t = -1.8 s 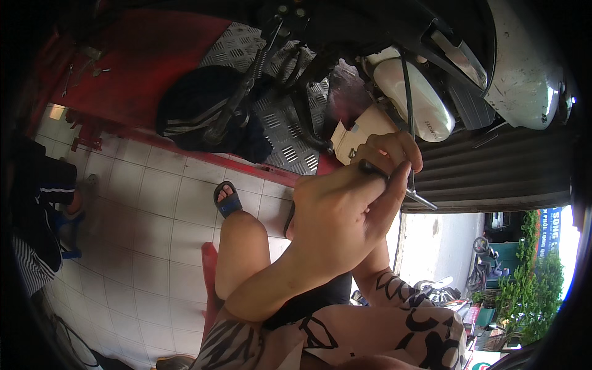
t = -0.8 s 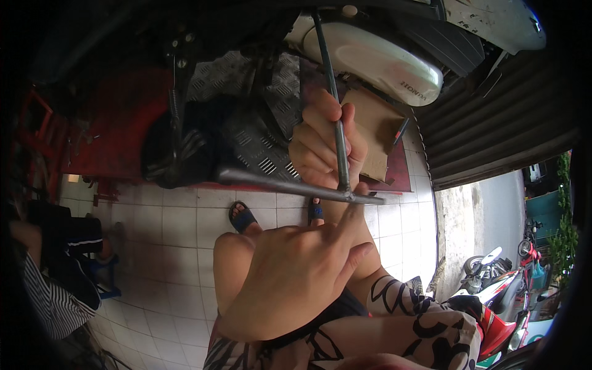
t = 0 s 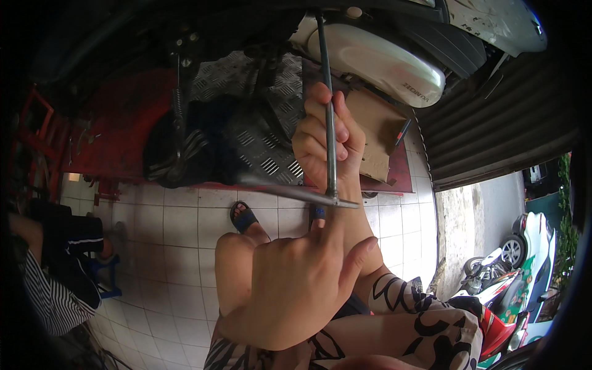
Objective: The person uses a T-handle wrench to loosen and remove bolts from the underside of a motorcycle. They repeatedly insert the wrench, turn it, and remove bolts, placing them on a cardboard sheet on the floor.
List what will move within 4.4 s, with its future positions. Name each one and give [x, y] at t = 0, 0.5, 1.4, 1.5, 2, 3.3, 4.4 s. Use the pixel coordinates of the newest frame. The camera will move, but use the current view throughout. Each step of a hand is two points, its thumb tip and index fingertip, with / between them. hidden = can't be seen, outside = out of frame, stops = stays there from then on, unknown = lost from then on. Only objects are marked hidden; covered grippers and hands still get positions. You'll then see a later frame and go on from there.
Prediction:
metal T-handle wrench: [330, 129] [345, 130] [335, 129] [349, 130] [359, 132] [360, 136] [329, 185]
left hand: [365, 248]/[348, 196] [331, 201]/[316, 166] [363, 265]/[364, 208] [383, 251]/[367, 179] [379, 256]/[351, 173] [386, 289]/[381, 220] [320, 137]/[312, 129]
right hand: [344, 92]/[331, 98] [360, 102]/[342, 110] [360, 99]/[337, 106] [363, 95]/[343, 105] [372, 89]/[352, 97] [371, 85]/[348, 86] [331, 178]/[338, 193]

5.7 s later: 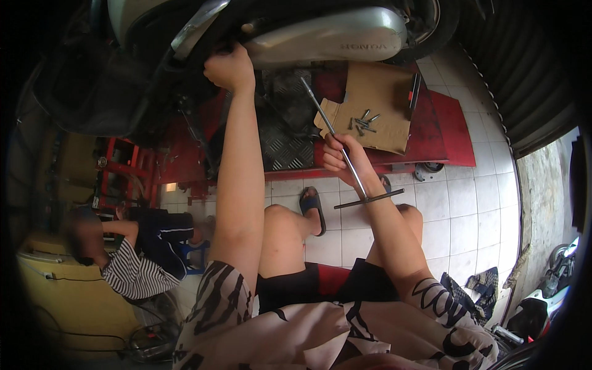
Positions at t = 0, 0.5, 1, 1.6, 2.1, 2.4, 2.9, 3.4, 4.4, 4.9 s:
metal T-handle wrench: [340, 146] [338, 145] [335, 144] [288, 120] [240, 117] [236, 119] [225, 123] [213, 125] [213, 129] [287, 123]
left hand: [234, 39]/[228, 44] [231, 35]/[223, 39] [231, 34]/[224, 40] [329, 196]/[323, 174] [257, 180]/[253, 172] [259, 181]/[253, 175] [232, 182]/[228, 178] [207, 180]/[207, 170] [275, 215]/[237, 173] [218, 174]/[236, 174]

